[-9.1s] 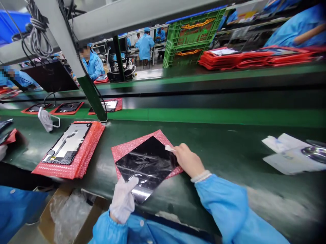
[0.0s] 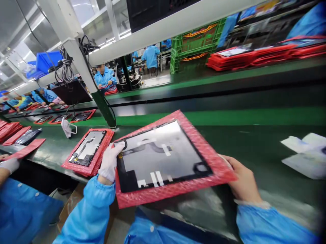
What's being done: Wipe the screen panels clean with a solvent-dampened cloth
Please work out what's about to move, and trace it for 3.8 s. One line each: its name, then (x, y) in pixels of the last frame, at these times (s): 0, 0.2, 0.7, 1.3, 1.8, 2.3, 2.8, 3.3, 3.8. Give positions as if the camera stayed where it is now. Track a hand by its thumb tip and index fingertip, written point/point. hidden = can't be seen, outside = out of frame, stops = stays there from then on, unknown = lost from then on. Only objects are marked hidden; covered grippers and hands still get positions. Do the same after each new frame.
small white cleaning cloth: hidden (208, 154) (164, 154) (142, 157) (141, 152) (165, 139) (171, 146) (128, 182) (153, 169)
black screen panel with silver back: (158, 156) (149, 163) (146, 159) (147, 165) (145, 168) (151, 166) (154, 174) stops
red bubble-wrap sleeve: (168, 163) (155, 169) (149, 169) stops
left hand: (124, 143)/(124, 143) (123, 154)/(116, 148) (127, 157)/(124, 158) (136, 171)/(136, 163) (136, 171)/(135, 164) (133, 169)/(134, 160) (128, 174)/(131, 160) unknown

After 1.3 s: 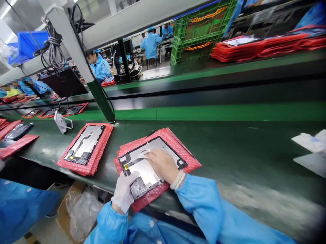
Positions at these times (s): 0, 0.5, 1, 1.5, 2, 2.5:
small white cleaning cloth: (144, 155) (143, 149) (169, 136) (177, 143) (130, 183) (156, 169)
black screen panel with silver back: (150, 165) (147, 167) (155, 166) (159, 175) (157, 173) (155, 174)
left hand: (138, 171)/(138, 162) (139, 172)/(137, 163) (136, 170)/(136, 159) (130, 174)/(133, 160) unknown
right hand: (145, 162)/(143, 163) (145, 146)/(145, 149) (174, 135)/(172, 136) (184, 147)/(181, 147) (136, 181)/(137, 183) (161, 180)/(156, 177)

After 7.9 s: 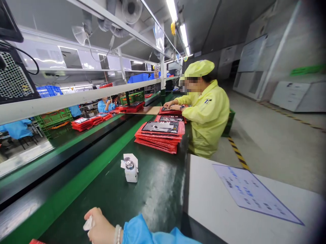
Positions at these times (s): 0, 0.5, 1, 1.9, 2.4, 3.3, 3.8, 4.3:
small white cleaning cloth: (89, 223) (84, 225) (105, 199) (128, 161) (117, 168) (89, 185) (103, 180) (113, 175)
white solvent pump bottle: (131, 171) (131, 171) (131, 171) (128, 174) (127, 174) (83, 219) stops
white wipe sheets: (129, 160) (129, 160) (129, 160) (129, 160) (129, 160) (129, 160) (129, 162) (87, 197)
right hand: (93, 239)/(85, 218) (89, 227)/(80, 222) (106, 202)/(101, 199) (130, 161)/(129, 161) (125, 172)/(128, 159) (97, 183)/(92, 182) (135, 156)/(136, 156) (114, 169)/(113, 170)

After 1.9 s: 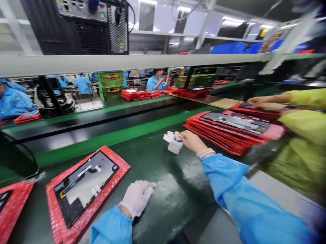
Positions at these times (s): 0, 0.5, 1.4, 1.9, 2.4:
small white cleaning cloth: (178, 136) (166, 135) (144, 135) (152, 138) (159, 140)
white solvent pump bottle: (175, 144) (173, 144) (144, 148) stops
white wipe sheets: (170, 137) (170, 137) (170, 137) (174, 138) (140, 142)
right hand: (181, 136)/(178, 136) (170, 143)/(176, 134) (150, 136)/(146, 134) (184, 135)/(185, 136) (162, 136)/(160, 136)

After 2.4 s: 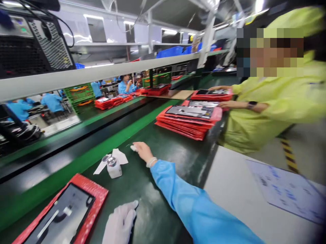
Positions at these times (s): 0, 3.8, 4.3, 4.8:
small white cleaning cloth: (133, 148) (103, 162) stops
right hand: (135, 143)/(134, 144) (107, 169)/(103, 163) stops

